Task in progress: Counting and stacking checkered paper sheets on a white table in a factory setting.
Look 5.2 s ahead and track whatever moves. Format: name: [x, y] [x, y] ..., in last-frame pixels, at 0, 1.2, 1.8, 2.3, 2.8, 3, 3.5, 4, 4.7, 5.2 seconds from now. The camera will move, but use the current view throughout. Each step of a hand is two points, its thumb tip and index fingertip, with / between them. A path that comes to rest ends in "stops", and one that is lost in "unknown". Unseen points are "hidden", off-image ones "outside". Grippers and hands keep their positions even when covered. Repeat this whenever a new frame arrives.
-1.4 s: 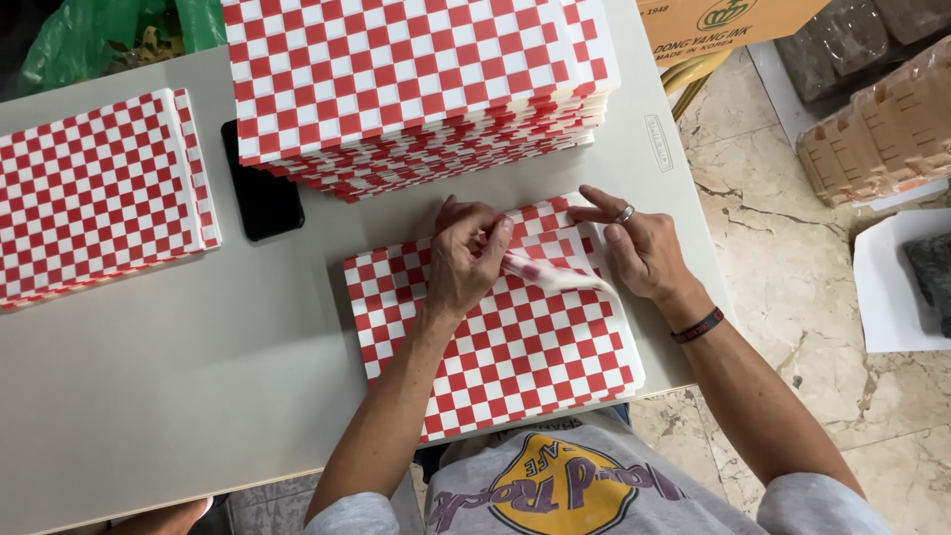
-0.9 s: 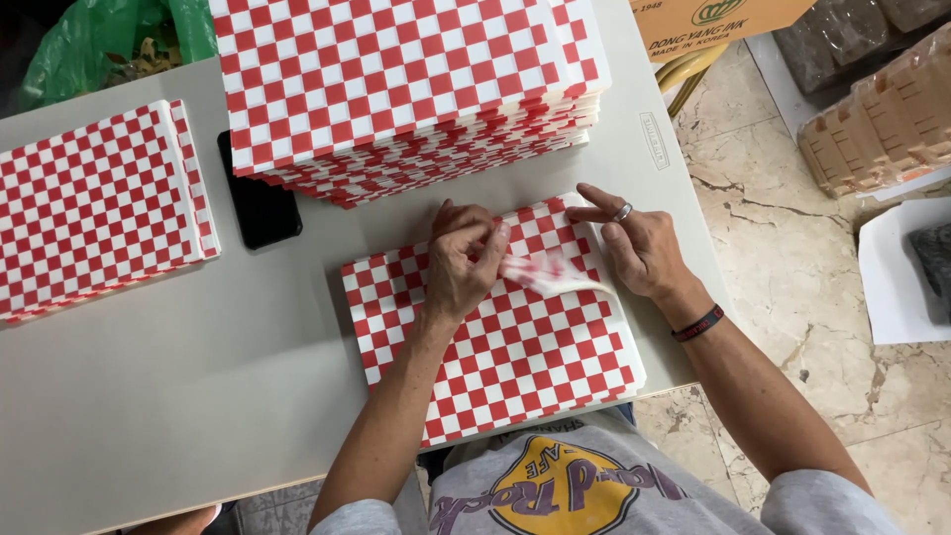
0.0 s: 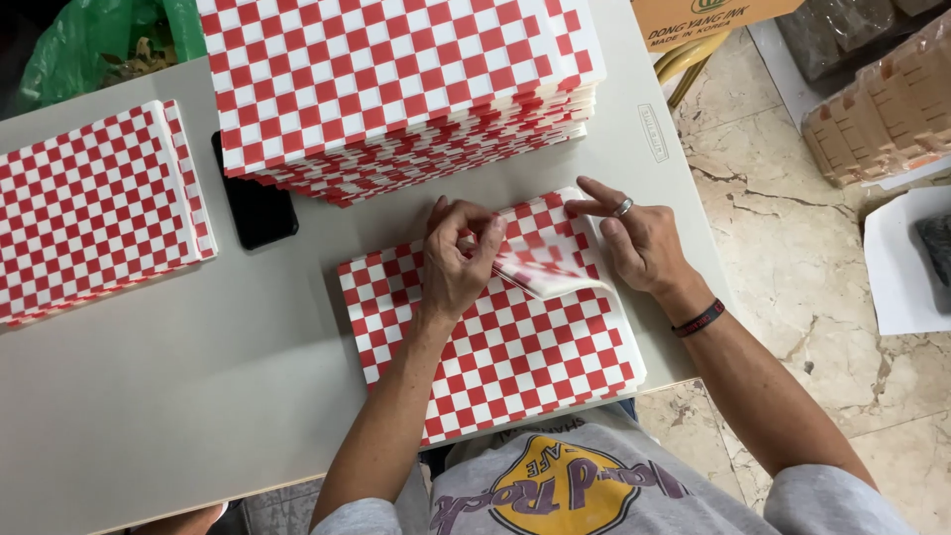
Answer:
right hand: [614, 222]/[584, 177] [604, 231]/[574, 187] [612, 221]/[584, 177] [610, 221]/[581, 178] [610, 222]/[578, 180] [601, 230]/[568, 189] stops

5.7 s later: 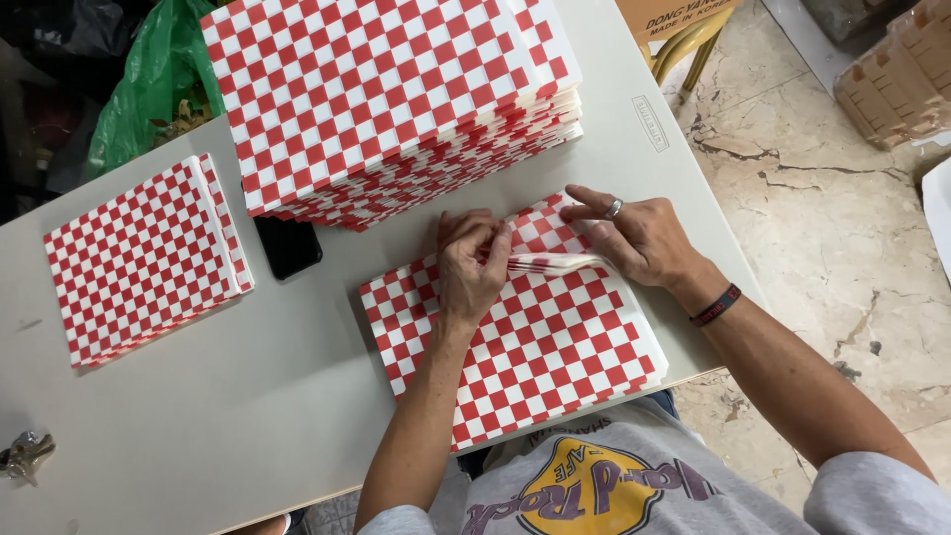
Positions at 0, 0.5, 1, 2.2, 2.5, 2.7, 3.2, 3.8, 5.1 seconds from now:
left hand: [511, 229]/[504, 255] [509, 230]/[509, 245] [488, 233]/[504, 265] [519, 228]/[507, 257] [514, 228]/[505, 246] [518, 225]/[507, 254] [515, 229]/[504, 258] stops
right hand: [603, 226]/[570, 187] [605, 228]/[572, 187] [617, 216]/[582, 183] [600, 225]/[569, 189] [615, 217]/[581, 180] [603, 226]/[570, 193] [603, 226]/[571, 188] [618, 217]/[587, 175] [614, 225]/[581, 183]

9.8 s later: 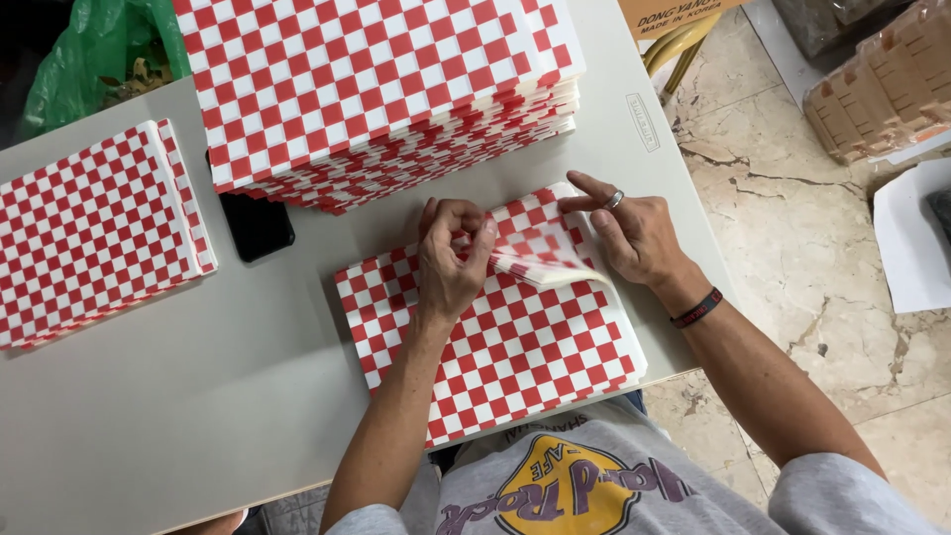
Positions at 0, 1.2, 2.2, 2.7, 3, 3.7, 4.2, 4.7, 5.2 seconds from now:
left hand: [492, 223]/[485, 238] [491, 227]/[484, 232] [476, 213]/[486, 242] [482, 212]/[491, 237] [484, 218]/[495, 249] [502, 220]/[494, 247] stops
right hand: [602, 216]/[574, 174] [632, 372]/[628, 376] [505, 410]/[503, 409] [502, 428]/[496, 421] [591, 455]/[572, 439] [576, 224]/[539, 187] [581, 217]/[550, 180] [595, 212]/[562, 173] [592, 213]/[560, 173]

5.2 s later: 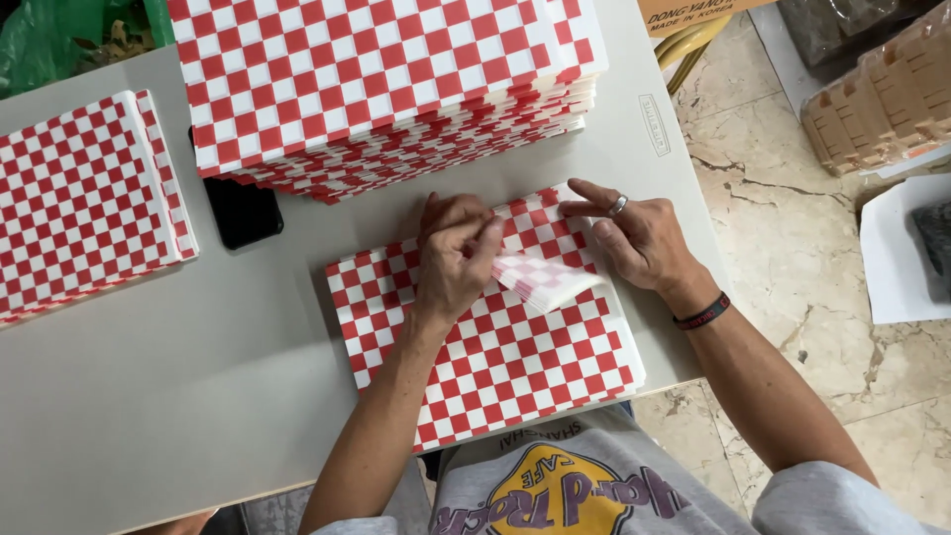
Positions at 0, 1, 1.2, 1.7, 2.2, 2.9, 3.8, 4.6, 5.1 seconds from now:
left hand: [501, 225]/[494, 254] [504, 224]/[494, 246] [502, 226]/[491, 246] [501, 225]/[490, 245] [495, 224]/[488, 234] [505, 223]/[493, 244] [506, 227]/[495, 250] [500, 223]/[491, 239] [505, 225]/[487, 236]

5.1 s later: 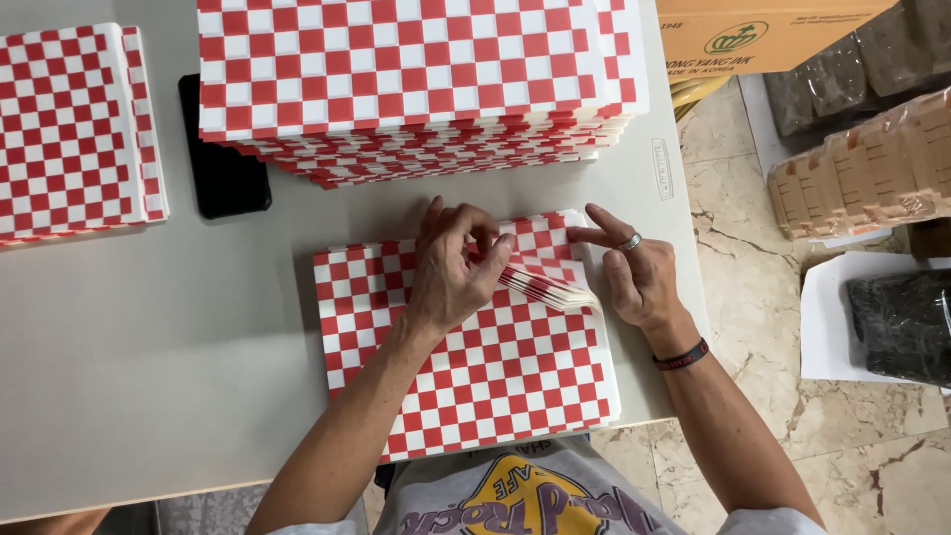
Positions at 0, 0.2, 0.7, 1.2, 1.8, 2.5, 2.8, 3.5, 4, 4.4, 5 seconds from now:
thin stack of red-and-white checkered paper sheets: [468, 337] [467, 334] [471, 344] [482, 337] [492, 331] [488, 332] [490, 335] [487, 337] [479, 337] stops

